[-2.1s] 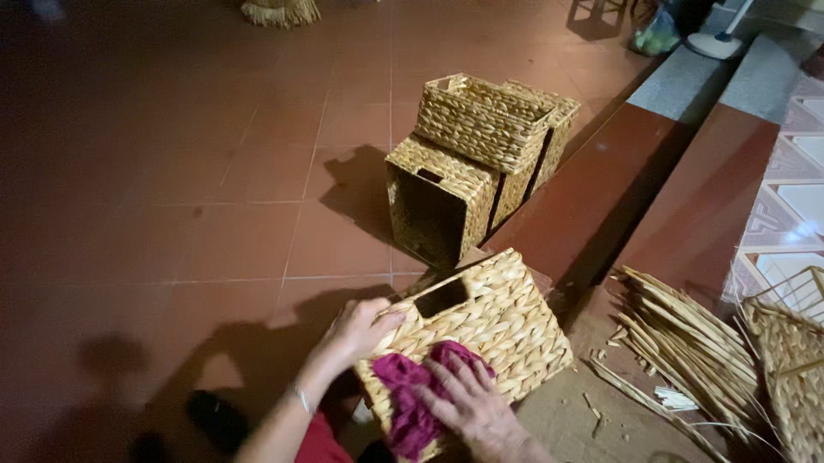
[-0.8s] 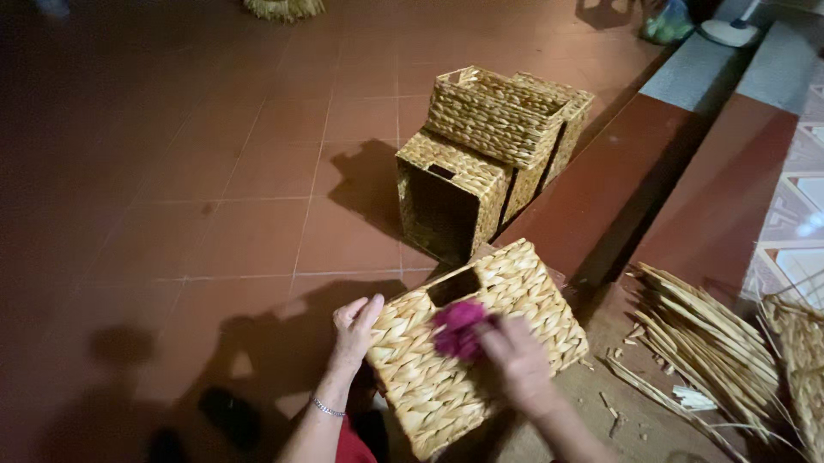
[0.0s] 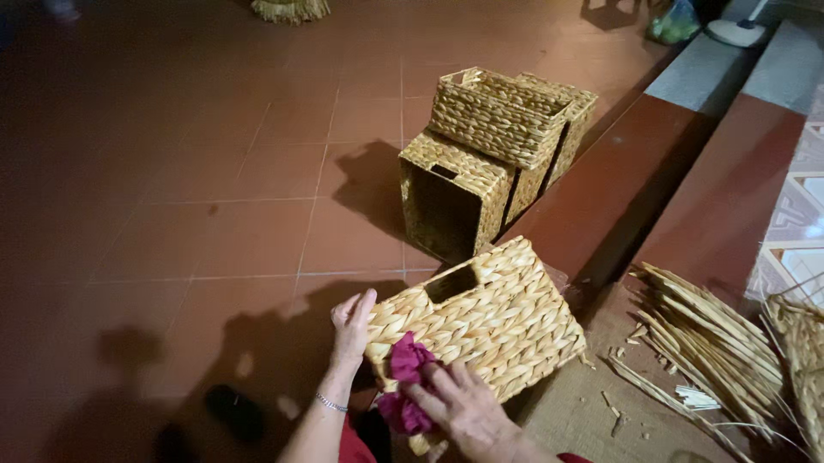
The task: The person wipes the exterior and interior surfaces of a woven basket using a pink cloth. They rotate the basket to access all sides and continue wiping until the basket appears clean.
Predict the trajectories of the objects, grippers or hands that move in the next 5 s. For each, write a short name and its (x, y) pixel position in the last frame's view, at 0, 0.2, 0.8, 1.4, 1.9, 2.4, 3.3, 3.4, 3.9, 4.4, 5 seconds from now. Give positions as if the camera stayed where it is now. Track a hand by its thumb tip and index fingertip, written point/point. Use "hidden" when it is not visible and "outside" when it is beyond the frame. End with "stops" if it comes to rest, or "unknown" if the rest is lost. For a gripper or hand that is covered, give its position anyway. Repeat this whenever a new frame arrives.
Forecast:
woven rectangular basket: (474, 334) (474, 345) (469, 356) (478, 344) (475, 341) (455, 326) (449, 289) (450, 287) (452, 288) (450, 288) (435, 301)
pink cloth: (408, 381) (474, 349) (507, 267) (425, 355) (420, 348) (550, 316) (436, 333) (467, 310) (501, 288) (423, 335) (551, 295)
left hand: (372, 292)/(367, 314) (377, 302)/(373, 319) (381, 312)/(377, 303) (364, 289)/(388, 305) (351, 286)/(376, 299) (347, 277)/(357, 281) (382, 315)/(346, 292) (383, 313)/(348, 290) (366, 311)/(351, 289) (385, 318)/(344, 292) (365, 331)/(333, 300)
right hand: (444, 414)/(412, 386) (510, 361)/(499, 341) (506, 294)/(509, 262) (448, 374)/(423, 335) (444, 399)/(416, 365) (557, 349)/(556, 313) (467, 348)/(448, 333) (489, 324)/(481, 310) (489, 315)/(490, 293) (450, 338)/(436, 326) (556, 288)/(553, 280)

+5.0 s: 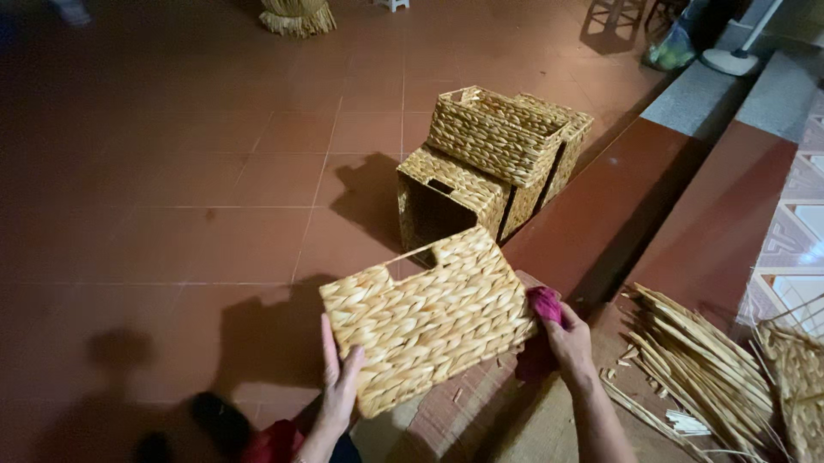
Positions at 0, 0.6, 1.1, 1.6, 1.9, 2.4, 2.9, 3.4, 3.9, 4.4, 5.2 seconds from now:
woven rectangular basket: (427, 319) (366, 349) (410, 351) (423, 331) (418, 326) (418, 342) (418, 348) (434, 354) (423, 356) (426, 346) (409, 337)
pink cloth: (543, 315) (439, 375) (471, 406) (442, 385) (499, 383) (418, 338) (485, 357) (415, 302) (488, 345) (422, 362) (492, 365)
left hand: (356, 348)/(325, 314) (237, 375)/(249, 369) (281, 360)/(281, 347) (405, 364)/(385, 319) (377, 336)/(362, 300) (355, 366)/(347, 328) (347, 375)/(339, 335) (371, 381)/(351, 337) (352, 385)/(334, 342) (356, 370)/(341, 331) (327, 361)/(318, 328)
right hand: (548, 308)/(545, 301) (432, 383)/(441, 367) (462, 417)/(472, 396) (455, 410)/(455, 376) (503, 378)/(506, 363) (399, 372)/(402, 340) (479, 372)/(488, 356) (390, 341)/(408, 299) (488, 362)/(494, 349) (413, 397)/(420, 351) (487, 377)/(498, 366)

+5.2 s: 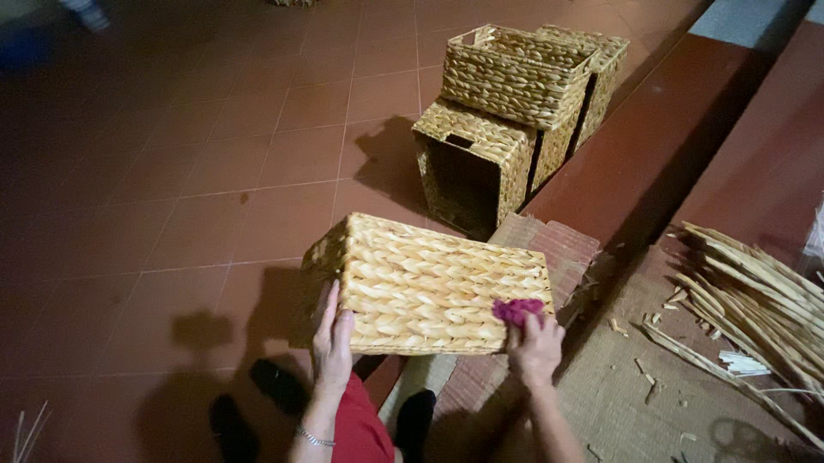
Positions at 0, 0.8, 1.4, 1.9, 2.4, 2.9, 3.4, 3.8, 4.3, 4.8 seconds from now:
woven rectangular basket: (425, 287) (434, 278) (434, 282) (434, 288) (429, 295) (439, 312) (428, 317) (421, 329) stops
pink cloth: (518, 311) (469, 310) (552, 318) (467, 313) (513, 309) (503, 313) (454, 301) (559, 318) (529, 313) (531, 299)
left hand: (345, 312)/(336, 284) (359, 295)/(347, 267) (347, 303)/(339, 277) (332, 308)/(326, 282) (341, 322)/(330, 292) (335, 337)/(331, 298) (330, 336)/(315, 303) (313, 346)/(299, 308) (310, 349)/(298, 315) (317, 348)/(301, 314)
right hand: (512, 323)/(524, 312) (472, 320)/(476, 302) (549, 325)/(561, 314) (466, 318)/(471, 315) (507, 286)/(537, 270) (497, 317)/(508, 298) (448, 314)/(453, 289) (562, 322)/(578, 309) (528, 332)/(528, 311) (524, 309)/(538, 289)

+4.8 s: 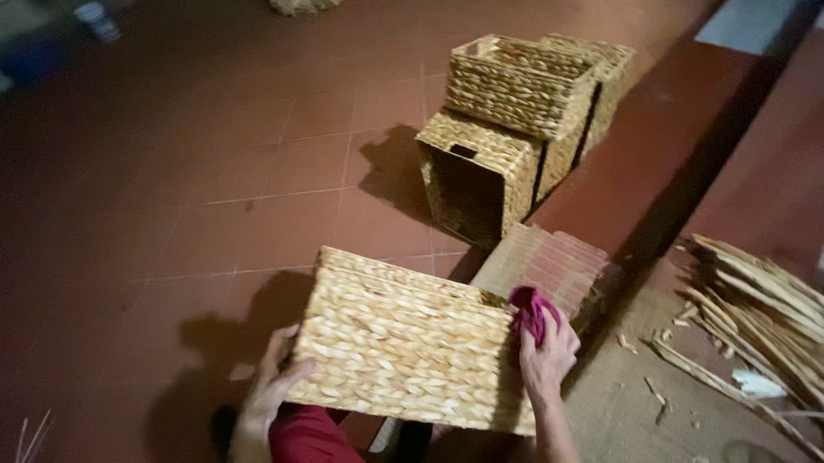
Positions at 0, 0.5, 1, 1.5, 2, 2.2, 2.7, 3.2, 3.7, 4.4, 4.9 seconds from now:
woven rectangular basket: (415, 345) (433, 344) (439, 345) (438, 348) (415, 353) (403, 336) (562, 338) (629, 362) (678, 367) (676, 363) (698, 378)
pink cloth: (533, 313) (487, 289) (466, 298) (599, 325) (562, 361) (596, 321) outside outside outside (694, 403) outside
left hand: (314, 363)/(299, 327) (363, 349)/(330, 312) (350, 334)/(318, 297) (343, 337)/(326, 306) (312, 345)/(304, 333) (290, 331)/(282, 319) (418, 306)/(411, 310) (584, 371)/(574, 323) (664, 405)/(653, 343) (669, 400)/(653, 328) (664, 400)/(658, 334)
right hand: (525, 323)/(540, 302) (495, 302)/(495, 286) (471, 313)/(476, 289) (590, 332)/(607, 319) (567, 344)/(566, 335) (596, 313)/(597, 303) (818, 342)/outside outside outside (703, 455)/(725, 437) outside

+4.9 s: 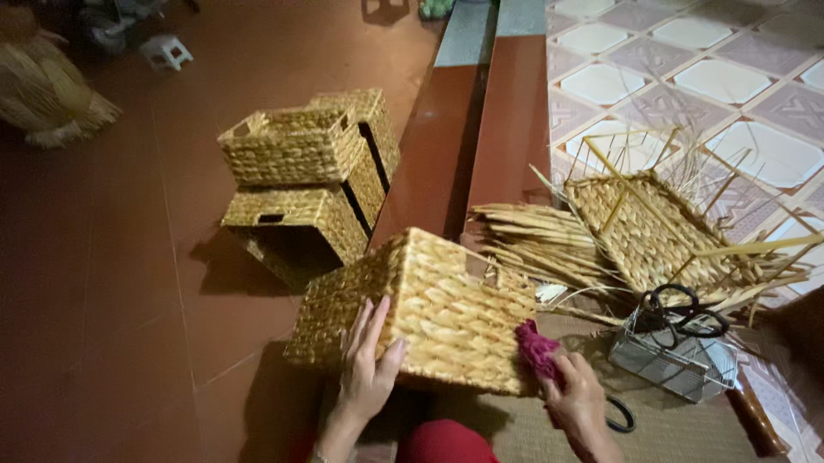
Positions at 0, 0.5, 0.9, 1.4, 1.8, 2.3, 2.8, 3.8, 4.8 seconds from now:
woven rectangular basket: (415, 313) (411, 321) (402, 331) (408, 326) (402, 324) (409, 321) (401, 326) (385, 329) (408, 311)
pink cloth: (537, 350) (447, 333) (516, 330) (441, 288) (514, 316) (498, 283) (525, 310) (438, 316) (441, 341)
left hand: (399, 340)/(382, 296) (391, 371)/(366, 323) (392, 380)/(363, 331) (398, 383)/(364, 331) (403, 374)/(371, 324) (404, 374)/(371, 324) (399, 376)/(366, 324) (397, 373)/(362, 324) (402, 333)/(379, 293)
right hand: (538, 373)/(542, 356) (442, 359)/(437, 333) (523, 346)/(532, 337) (418, 323)/(414, 296) (505, 335)/(506, 317) (499, 310)/(508, 283) (532, 310)/(537, 309) (432, 335)/(425, 315) (439, 375)/(431, 350)

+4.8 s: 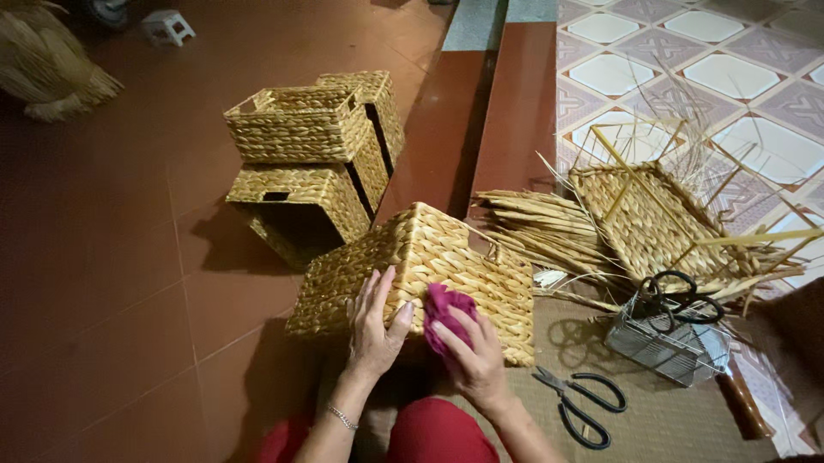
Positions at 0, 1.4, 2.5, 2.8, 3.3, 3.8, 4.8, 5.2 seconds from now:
woven rectangular basket: (415, 286) (314, 311) (263, 332) (293, 322) (300, 325) (304, 317) (299, 317) (304, 322)
pink cloth: (447, 315) (393, 307) (328, 319) (344, 300) (369, 307) (476, 385) (439, 398) (439, 398)
black-handled scissors: (579, 399) (579, 399) (579, 399) (579, 399) (579, 399) (579, 399) (509, 350) (477, 328)
left hand: (408, 306)/(386, 268) (221, 345)/(218, 330) (273, 354)/(241, 321) (328, 339)/(298, 308) (344, 303)/(346, 295) (343, 301)/(342, 299) (337, 278)/(337, 284) (343, 284)/(349, 291)
right hand: (443, 348)/(437, 322) (418, 292)/(419, 280) (357, 341)/(358, 327) (385, 319)/(388, 301) (404, 330)/(407, 328) (472, 375)/(482, 363) unknown

